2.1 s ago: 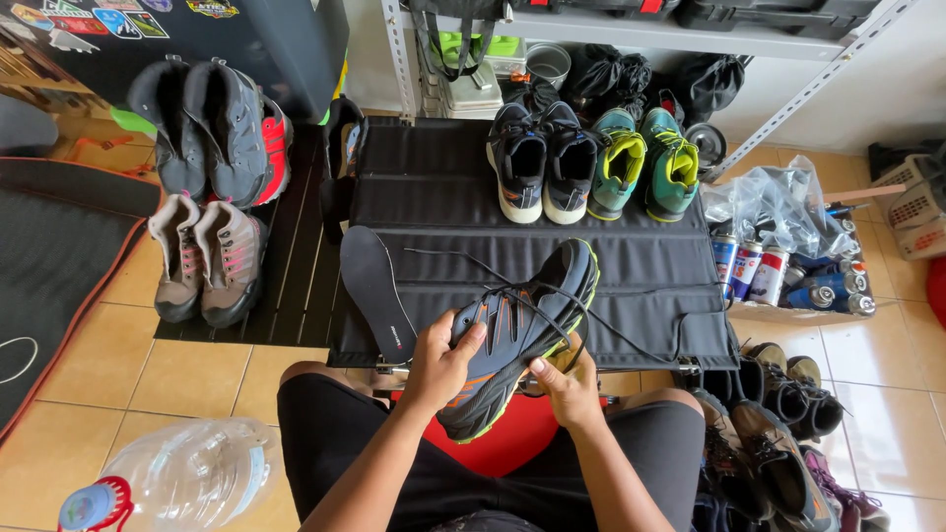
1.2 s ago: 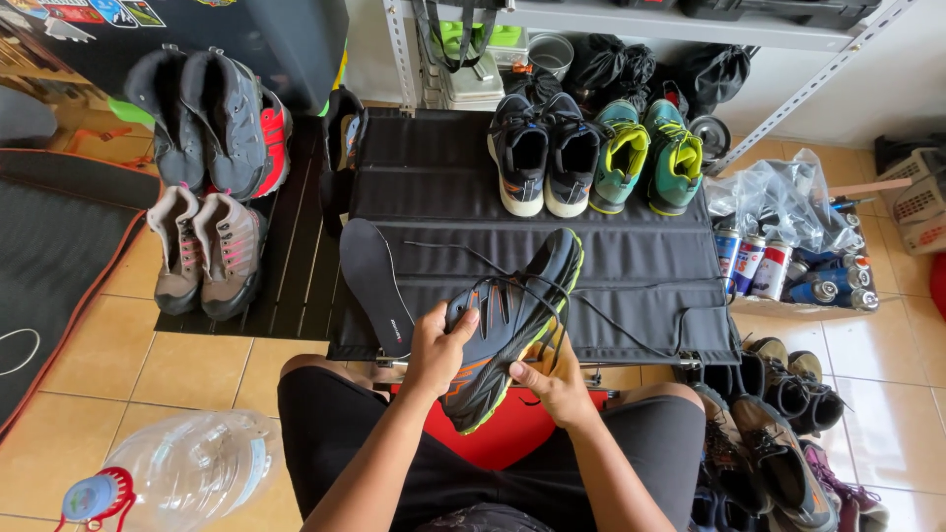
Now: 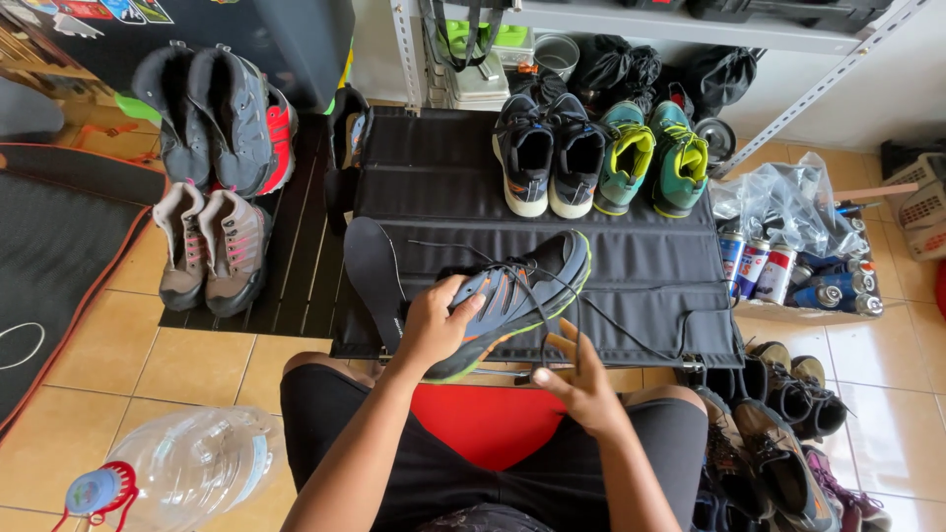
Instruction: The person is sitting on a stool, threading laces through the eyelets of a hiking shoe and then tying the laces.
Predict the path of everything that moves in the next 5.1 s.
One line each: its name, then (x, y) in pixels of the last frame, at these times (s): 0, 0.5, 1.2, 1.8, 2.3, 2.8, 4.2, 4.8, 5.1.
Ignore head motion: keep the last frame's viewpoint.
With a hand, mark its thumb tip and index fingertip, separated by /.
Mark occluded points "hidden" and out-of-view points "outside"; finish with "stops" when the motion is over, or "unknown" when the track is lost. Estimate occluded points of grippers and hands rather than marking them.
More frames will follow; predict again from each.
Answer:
gray hiking shoe with lime sole: (507, 303) (487, 297) (479, 314) (473, 311) (471, 313) (472, 315) (482, 315) stops
black shoelace: (523, 278) (524, 299) (441, 306) (427, 295) (427, 303) (426, 321) (486, 318) (497, 317) (497, 318)
left hand: (480, 295)/(475, 294) (463, 301)/(469, 284) (466, 346)/(464, 326) (470, 336)/(462, 328) (464, 344)/(465, 328) (464, 346)/(468, 331) (437, 305)/(436, 284) (469, 328)/(454, 279) (480, 298)/(442, 274)
right hand: (540, 371)/(562, 322) (731, 423)/(723, 428) (527, 319)/(517, 302) (465, 315)/(466, 322) (472, 341)/(459, 331) (480, 345)/(478, 349) (507, 345)/(519, 342) (509, 343)/(520, 342) (516, 344)/(526, 344)

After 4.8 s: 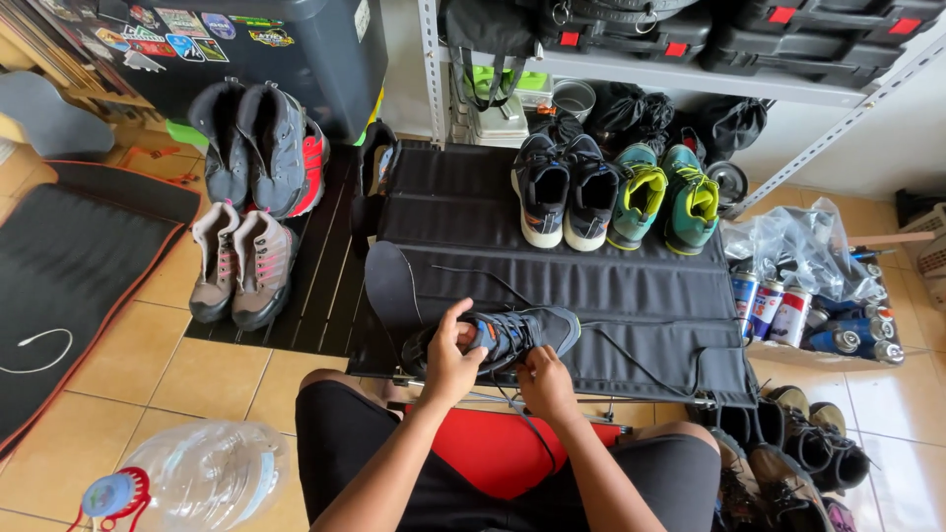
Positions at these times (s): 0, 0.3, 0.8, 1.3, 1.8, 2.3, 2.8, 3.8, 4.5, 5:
black shoelace: (511, 338) (514, 341) (514, 340) (516, 345) (534, 353) (527, 338) (496, 309) (497, 320) (506, 321) (512, 316)
left hand: (483, 351)/(470, 303) (494, 322)/(459, 298) (494, 348)/(478, 315) (482, 335)/(480, 300) (476, 333)/(473, 306) (482, 318)/(473, 298) (478, 306)/(484, 300) (485, 315)/(486, 315) (499, 314)/(493, 317) (490, 296)/(490, 310)
right hand: (520, 369)/(531, 368) (527, 371)/(536, 371) (531, 366)/(532, 370) (565, 366)/(564, 374) (805, 424)/(798, 418) (579, 334)/(581, 317) (495, 322)/(495, 321) (492, 331)/(501, 335) (534, 256)/(517, 266) (541, 298)/(554, 289)

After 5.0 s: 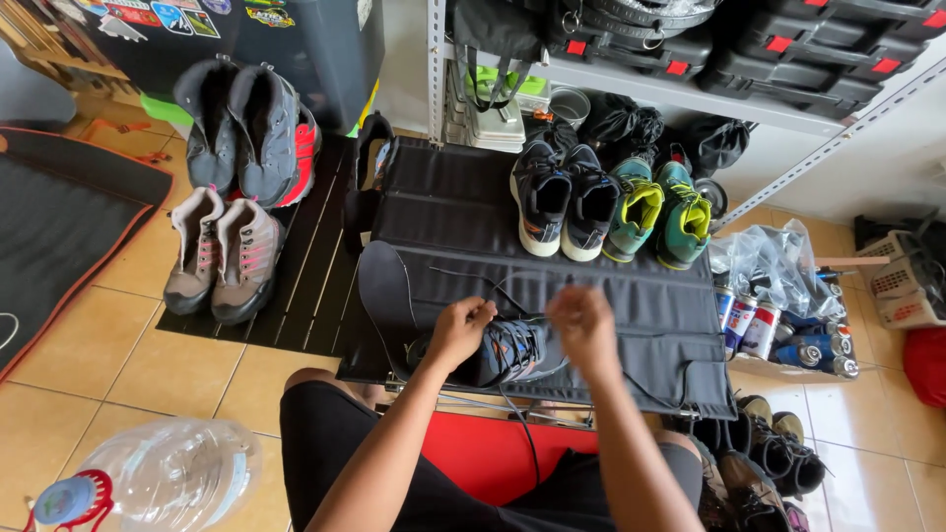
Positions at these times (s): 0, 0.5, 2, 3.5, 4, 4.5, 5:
gray hiking shoe with lime sole: (500, 352) (506, 347) (520, 385) (494, 407) (504, 414) stops
black shoelace: (514, 325) (510, 337) (540, 401) (499, 418) (512, 428) (530, 400) (527, 432)
left hand: (493, 304)/(491, 318) (470, 350)/(473, 327) (490, 328)/(485, 308) (472, 482)/(458, 477) (494, 455)/(478, 455) (534, 401)/(513, 415) (526, 421)/(524, 429)
right hand: (548, 309)/(561, 301) (493, 361)/(499, 368) (590, 403)/(564, 392) (553, 466)/(560, 476) (568, 475)/(570, 485) (555, 409)/(549, 401) (564, 426)/(553, 435)

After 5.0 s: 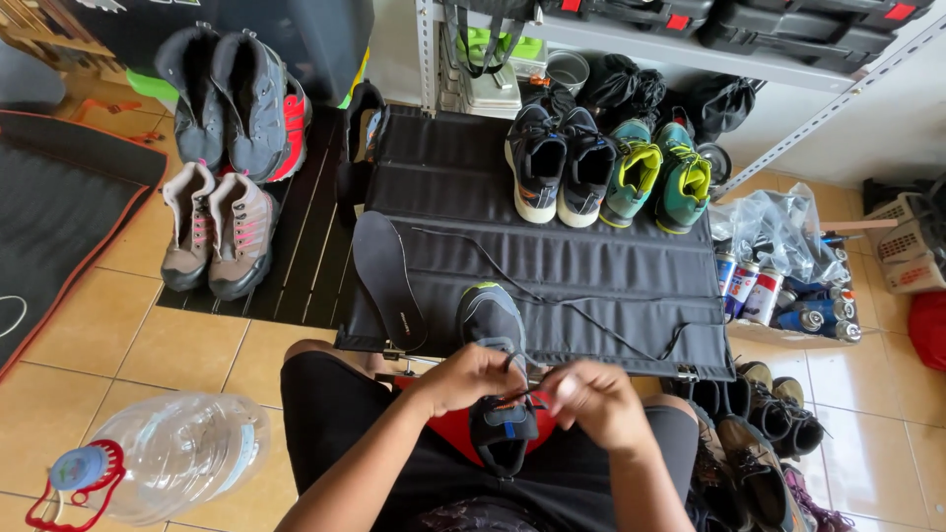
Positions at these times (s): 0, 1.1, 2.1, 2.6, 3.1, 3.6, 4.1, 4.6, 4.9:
black shoelace: (522, 390) (501, 399) (502, 404) (498, 393) (497, 397) (505, 405) (502, 397) (511, 404) (514, 411)
left hand: (521, 379)/(519, 388) (449, 392)/(437, 422) (471, 407)/(465, 416) (487, 423)/(479, 410) (483, 421)/(479, 401) (480, 415)/(495, 401) (486, 417)/(485, 415) (490, 417)/(485, 415) (476, 417)/(473, 423)
right hand: (558, 383)/(547, 392) (591, 379)/(590, 402) (551, 412)/(555, 424) (516, 402)/(521, 408) (510, 409)/(519, 409) (559, 399)/(551, 396) (527, 410)/(525, 412) (545, 413)/(545, 418) (564, 413)/(564, 421)

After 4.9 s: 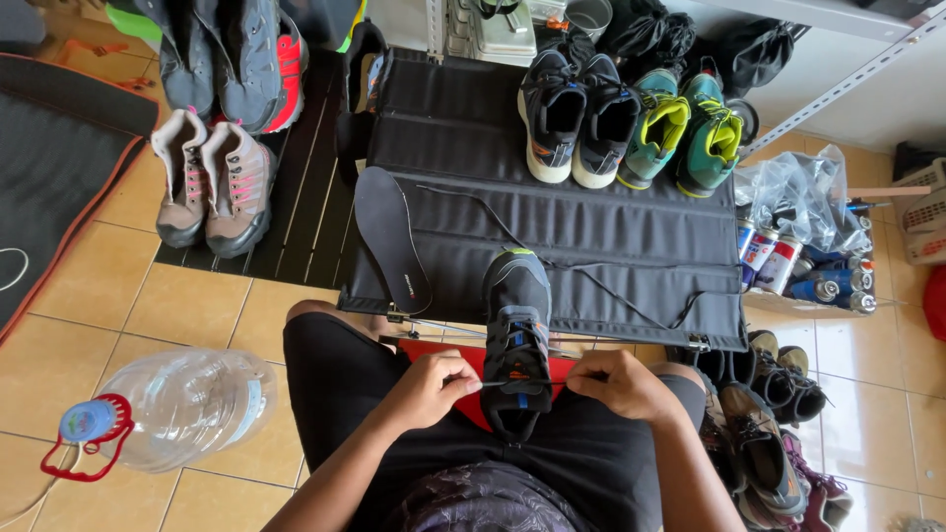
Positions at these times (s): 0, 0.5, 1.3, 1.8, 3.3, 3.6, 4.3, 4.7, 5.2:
black shoelace: (519, 378) (540, 382) (544, 376) (552, 388) (536, 386) (530, 393) (539, 391) (544, 411) (538, 393)
left hand: (480, 384)/(476, 390) (511, 387)/(520, 390) (529, 386)/(517, 388) (534, 380)/(534, 387) (534, 364)/(530, 368) (533, 349)/(530, 355) (524, 369)/(527, 365) (531, 375)/(522, 386) (503, 348)/(486, 357)
right hand: (570, 383)/(570, 390) (572, 410)/(575, 417) (533, 385)/(538, 385) (527, 393)/(538, 381) (549, 370)/(545, 365) (492, 395)/(510, 400) (529, 382)/(531, 379) (532, 396)/(539, 394) (568, 378)/(576, 387)

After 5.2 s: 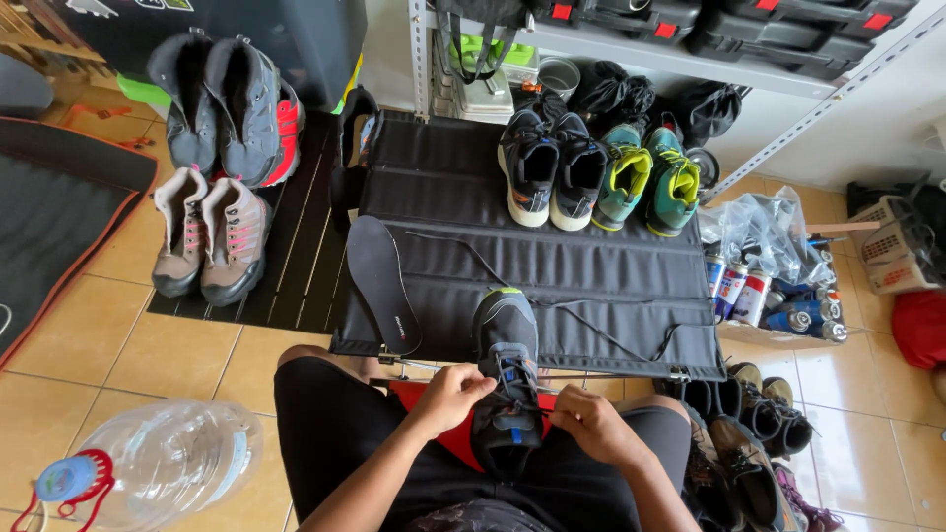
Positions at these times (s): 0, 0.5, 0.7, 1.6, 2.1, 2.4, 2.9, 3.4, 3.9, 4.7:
gray hiking shoe with lime sole: (507, 378) (511, 383) (510, 376) (492, 394) (488, 392) (487, 380) (487, 393) (488, 391) (501, 398) (508, 403)
black shoelace: (517, 400) (576, 423) stops
left hand: (492, 382)/(476, 391) (497, 370)/(500, 352) (498, 352)/(515, 355) (496, 385)/(503, 370) (498, 384)/(498, 357) (495, 363)/(491, 340) (492, 379)/(501, 372) (486, 387)/(497, 375) (518, 404)/(504, 355) (528, 408)/(513, 364)
right hand: (555, 409)/(563, 418) (537, 386)/(532, 344) (548, 378)/(559, 337) (637, 316)/(637, 304) (611, 318)/(595, 312) (451, 495)/(448, 445) (586, 333)/(604, 297) (640, 323)/(618, 313) (534, 357)/(562, 301) (523, 372)/(545, 321)

